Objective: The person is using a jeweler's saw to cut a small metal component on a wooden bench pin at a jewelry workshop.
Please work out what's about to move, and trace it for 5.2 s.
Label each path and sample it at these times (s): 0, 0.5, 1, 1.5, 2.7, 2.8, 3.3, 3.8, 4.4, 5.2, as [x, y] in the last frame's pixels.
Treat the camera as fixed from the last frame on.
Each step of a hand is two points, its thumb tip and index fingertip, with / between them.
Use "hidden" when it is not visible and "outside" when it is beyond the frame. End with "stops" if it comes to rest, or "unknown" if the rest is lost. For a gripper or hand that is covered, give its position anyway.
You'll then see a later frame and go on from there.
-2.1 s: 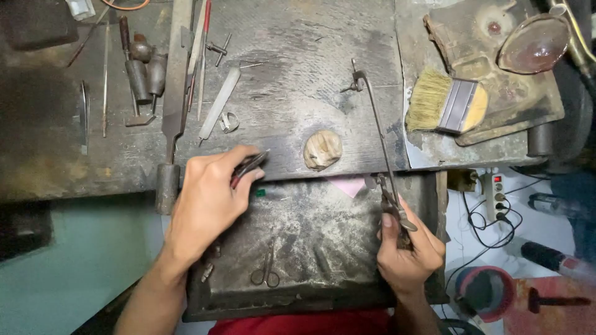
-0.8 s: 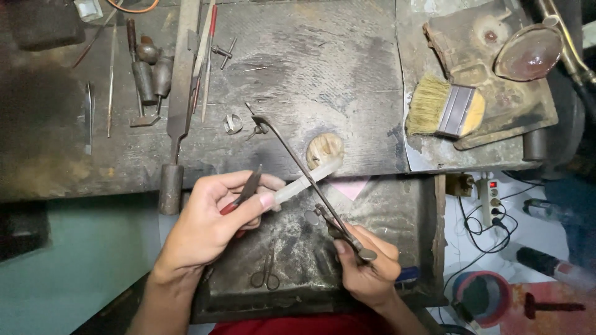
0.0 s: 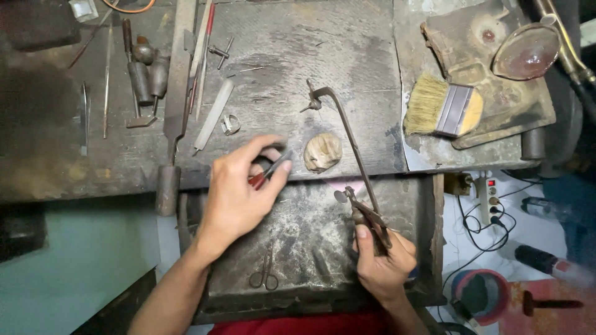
jeweler's saw: [360, 166] [333, 168] [322, 171] [322, 172] [319, 184] [329, 174] [393, 116] [393, 108] [402, 109] [353, 158]
red-handled pliers: [267, 173] [291, 169] [293, 170] [306, 164] [284, 172] [285, 172] [304, 222] [301, 223] [304, 223] [294, 166]
tiny silver metal component: hidden [316, 157] [316, 160] hidden [316, 161] [317, 159] [341, 197] [340, 196] [342, 198] [317, 158]
left hand: [288, 166]/[286, 140] [309, 166]/[309, 148] [310, 167]/[310, 157] [306, 169]/[309, 164] [308, 167]/[312, 156] [308, 167]/[314, 154] [326, 205]/[324, 202] [325, 205]/[323, 202] [326, 206]/[329, 201] [308, 163]/[312, 157]
right hand: [362, 227]/[358, 230] [350, 222]/[357, 203] [351, 220]/[351, 202] [352, 220]/[349, 201] [359, 230]/[355, 217] [358, 228]/[362, 215] [346, 201]/[362, 172] [345, 196]/[362, 163] [346, 195]/[365, 166] [365, 215]/[366, 224]

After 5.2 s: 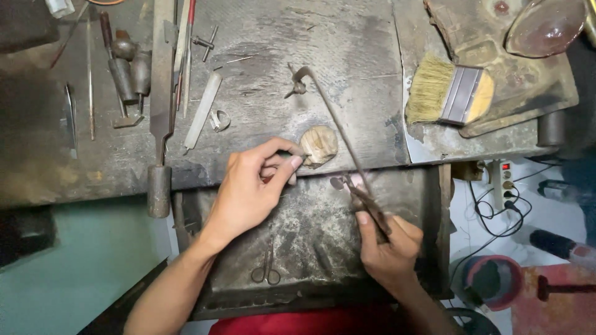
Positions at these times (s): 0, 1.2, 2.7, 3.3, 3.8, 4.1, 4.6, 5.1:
jeweler's saw: [350, 154] [302, 177] [299, 167] [308, 178] [300, 169] [308, 180] [301, 168] [309, 176]
right hand: [362, 214]/[364, 223] [349, 222]/[349, 204] [349, 212]/[342, 189] [359, 231]/[354, 206] [349, 217]/[343, 192] [360, 236]/[351, 212] [348, 218]/[342, 192] [355, 227]/[347, 198]

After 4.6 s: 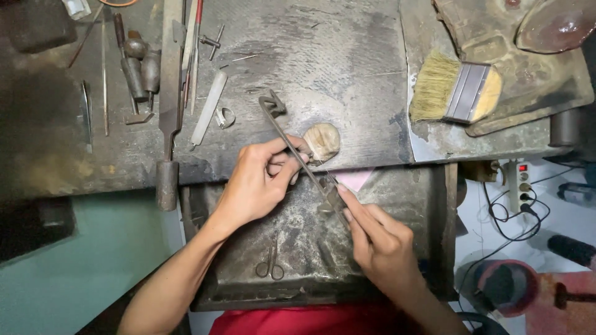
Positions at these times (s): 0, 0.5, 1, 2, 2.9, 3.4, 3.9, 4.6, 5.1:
jeweler's saw: [302, 164] [310, 172] [309, 174] [304, 164] [401, 157] [408, 148] [416, 150] [393, 158] [375, 159]
red-handled pliers: [287, 163] [286, 162] [286, 163] [286, 163] [254, 175] [229, 152] [254, 177] [297, 216] [297, 220]
tiny silver metal component: [312, 155] [311, 156] [311, 156] [313, 156] hidden hidden hidden hidden [326, 232]
left hand: [297, 160]/[311, 150] [302, 161]/[312, 150] [299, 160]/[312, 150] [299, 161]/[311, 152] [260, 182]/[260, 167] [235, 157]/[233, 139] [272, 180]/[258, 156] [328, 227]/[321, 207] [325, 232]/[319, 212]
right hand: [348, 214]/[342, 188] [355, 223]/[347, 195] [360, 228]/[352, 199] [352, 215]/[345, 187] [368, 227]/[376, 210] [368, 225]/[378, 209] [371, 222]/[375, 207] [340, 230]/[352, 215] [329, 231]/[342, 213]

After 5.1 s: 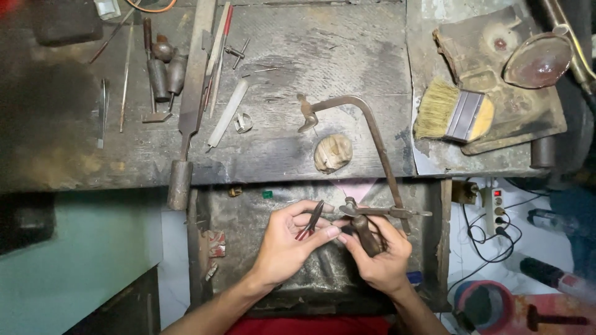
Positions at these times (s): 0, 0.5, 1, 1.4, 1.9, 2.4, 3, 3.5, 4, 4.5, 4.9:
jeweler's saw: [386, 167] [394, 166] [414, 147] [417, 99] [419, 100] [418, 104] [408, 111] [399, 111] [396, 113] [390, 116] [404, 114]
red-handled pliers: [312, 221] [291, 224] [285, 224] [312, 206] [321, 200] [320, 202] [318, 204] [316, 207] [315, 208] [313, 209] [287, 188]
tiny silver metal component: [339, 234] [335, 230] [348, 219] [350, 190] [349, 189] [350, 189] [348, 191] [346, 197] [346, 197] [345, 200] [336, 183]
left hand: [340, 233]/[333, 214] [316, 218]/[309, 194] [304, 224]/[305, 192] [324, 208]/[341, 189] [335, 199]/[350, 183] [332, 202]/[347, 188] [330, 204]/[346, 193] [330, 207]/[347, 195] [333, 209]/[343, 197] [331, 210]/[343, 199] [304, 175]/[316, 158]
right hand: [340, 234]/[353, 217] [336, 231]/[351, 222] [349, 220]/[360, 212] [350, 191]/[366, 164] [351, 191]/[365, 161] [351, 192]/[364, 158] [345, 189]/[359, 161] [343, 197]/[354, 163] [343, 197]/[353, 165] [342, 201]/[351, 168] [362, 193]/[381, 156]

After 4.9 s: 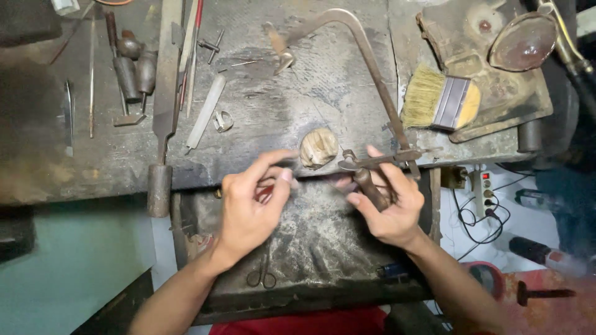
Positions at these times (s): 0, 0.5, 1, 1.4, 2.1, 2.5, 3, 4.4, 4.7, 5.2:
jeweler's saw: [387, 107] [333, 172] [321, 172] [320, 171] [318, 175] [322, 178] [313, 180] [308, 174] [311, 176] [321, 189]
red-handled pliers: [270, 191] [284, 178] [286, 178] [289, 175] [289, 175] [287, 178] [278, 181] stops
tiny silver metal component: [322, 182] [310, 159] [313, 157] [315, 154] [316, 153] [314, 156] [307, 160] stops
left hand: [287, 176]/[298, 158] [303, 162]/[308, 153] [307, 161]/[310, 151] [310, 158]/[311, 150] [309, 157]/[312, 150] [306, 161]/[310, 151] [300, 162]/[304, 154] [297, 160]/[301, 159] [299, 162]/[298, 151] [299, 164]/[300, 151]
right hand: [348, 191]/[366, 151] [350, 232]/[355, 225] [346, 225]/[346, 207] [342, 228]/[344, 208] [334, 230]/[339, 214] [343, 245]/[345, 220] [343, 252]/[334, 224] [340, 226]/[335, 207] [345, 228]/[340, 210] [358, 247]/[347, 224]

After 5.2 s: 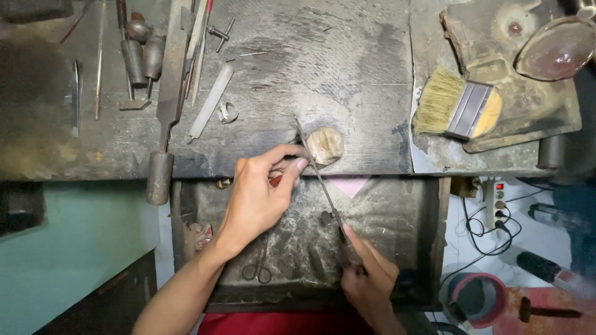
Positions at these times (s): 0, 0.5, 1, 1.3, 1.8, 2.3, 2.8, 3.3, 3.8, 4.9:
jeweler's saw: [324, 189] [420, 123] [403, 114] [408, 115] [412, 116] [408, 117] [398, 116] [395, 147] [315, 181] [317, 177]
red-handled pliers: [278, 179] [275, 219] [278, 214] [273, 213] [277, 211] [279, 211] [279, 210] [279, 172] stops
tiny silver metal component: [310, 159] [320, 202] [328, 202] [331, 201] [329, 201] [329, 201] [326, 200] [310, 155] stops
left hand: [302, 163]/[305, 150] [304, 209]/[313, 205] [310, 208]/[315, 205] [303, 204]/[310, 202] [308, 207]/[314, 202] [307, 207]/[316, 201] [308, 206]/[314, 203] [301, 158]/[309, 151] stops
right hand: [358, 253]/[347, 229] [335, 211]/[354, 183] [328, 204]/[341, 186] [330, 203]/[345, 186] [329, 204]/[345, 187] [329, 203]/[343, 186] [326, 201]/[339, 186] [375, 217]/[375, 192] [345, 238]/[341, 220] [336, 229]/[333, 209]

